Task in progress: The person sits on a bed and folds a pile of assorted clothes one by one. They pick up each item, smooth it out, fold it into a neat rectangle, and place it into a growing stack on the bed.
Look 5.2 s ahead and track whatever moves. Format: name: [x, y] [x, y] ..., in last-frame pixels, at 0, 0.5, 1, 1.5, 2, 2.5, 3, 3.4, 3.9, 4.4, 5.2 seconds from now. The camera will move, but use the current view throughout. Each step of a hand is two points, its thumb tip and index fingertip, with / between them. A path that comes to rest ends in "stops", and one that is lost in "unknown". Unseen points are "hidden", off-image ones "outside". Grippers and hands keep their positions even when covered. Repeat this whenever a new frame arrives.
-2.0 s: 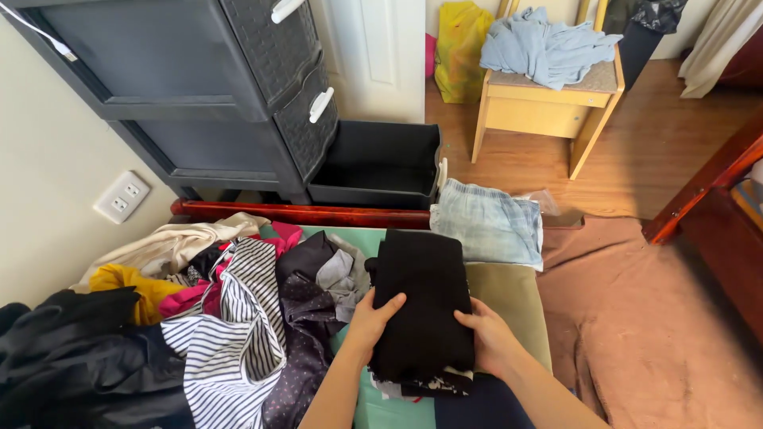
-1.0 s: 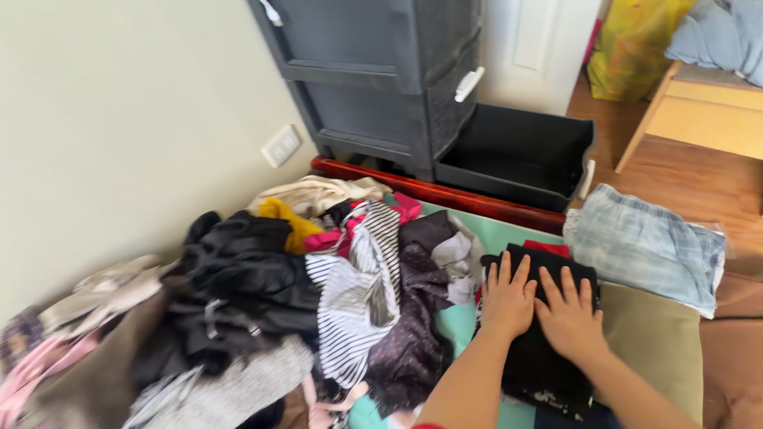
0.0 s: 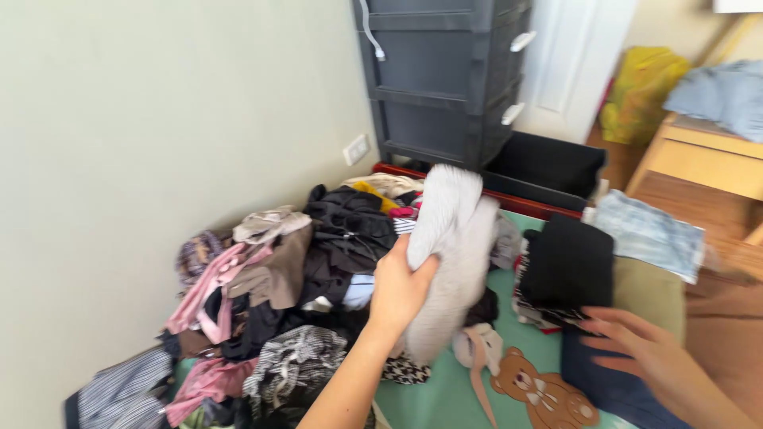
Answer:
gray fleece shorts: [451, 256] [545, 359] [563, 363] [597, 410] [613, 377] [568, 364] [598, 382] [594, 353] [537, 394] [530, 401] [524, 396]
left hand: [429, 266]/[419, 250] [527, 319]/[560, 326] [566, 349]/[570, 331] [579, 349]/[580, 322] [585, 340]/[614, 332] [578, 333]/[587, 327] [559, 319]/[575, 315] [598, 320]/[586, 292] outside/[507, 416] [489, 398]/[497, 380] [485, 369]/[486, 379]
right hand: [612, 321]/[595, 314] [641, 357]/[626, 348] [612, 367]/[616, 326] [641, 357]/[615, 330] [665, 349]/[634, 305] [649, 403]/[617, 352] [668, 398]/[675, 360] [675, 345]/[662, 284] outside [559, 401]/[567, 378] [547, 374]/[563, 350]

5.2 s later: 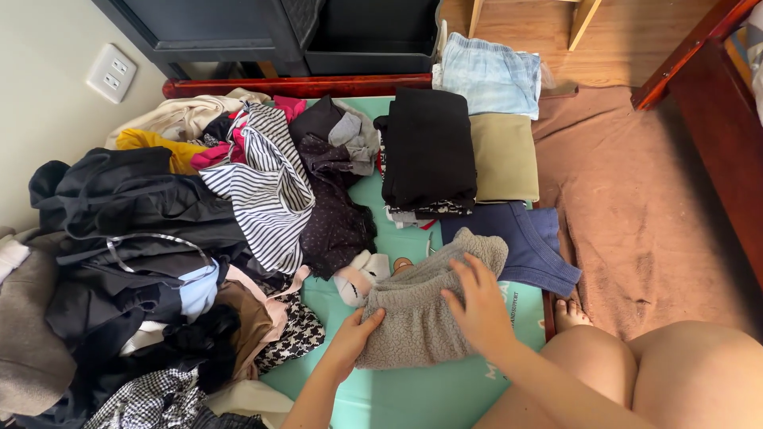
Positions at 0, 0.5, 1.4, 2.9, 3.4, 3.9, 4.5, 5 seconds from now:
gray fleece shorts: [427, 310] [428, 309] [443, 158] [435, 136] [440, 144] stops
brown strappy top: [247, 324] [247, 324] [247, 324] [247, 324] [247, 324] [245, 314] outside [478, 417]
left hand: [380, 310]/[387, 313] [344, 312]/[347, 317] [426, 127]/[415, 137] [408, 121]/[394, 135] [327, 228]/[309, 217] [257, 318]/[251, 319] [264, 296]/[286, 278] [435, 216]/[434, 201]
right hand: [438, 297]/[447, 264] [417, 372]/[399, 322] [486, 108]/[463, 120] [414, 141]/[414, 109] [466, 121]/[471, 88] [576, 202]/[580, 186] [404, 387]/[388, 286] [465, 338]/[475, 283]

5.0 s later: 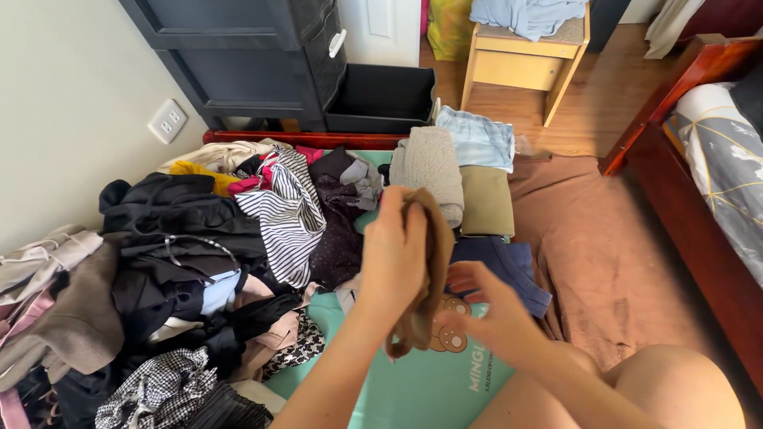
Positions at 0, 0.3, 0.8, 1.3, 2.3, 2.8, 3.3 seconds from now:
brown strappy top: [427, 272] [433, 258] [438, 270] [427, 293] [414, 302] stops
left hand: [415, 202]/[415, 195] [386, 202]/[389, 195] [334, 247]/[346, 248] [312, 266]/[326, 261] [354, 295]/[355, 294] [346, 291]/[352, 274] [362, 257]/[363, 266]
right hand: [441, 310]/[449, 273] [482, 297]/[479, 279] [553, 239]/[546, 230] [545, 240]/[534, 231] [481, 315]/[476, 319] [497, 326]/[488, 329] [462, 260]/[466, 262]

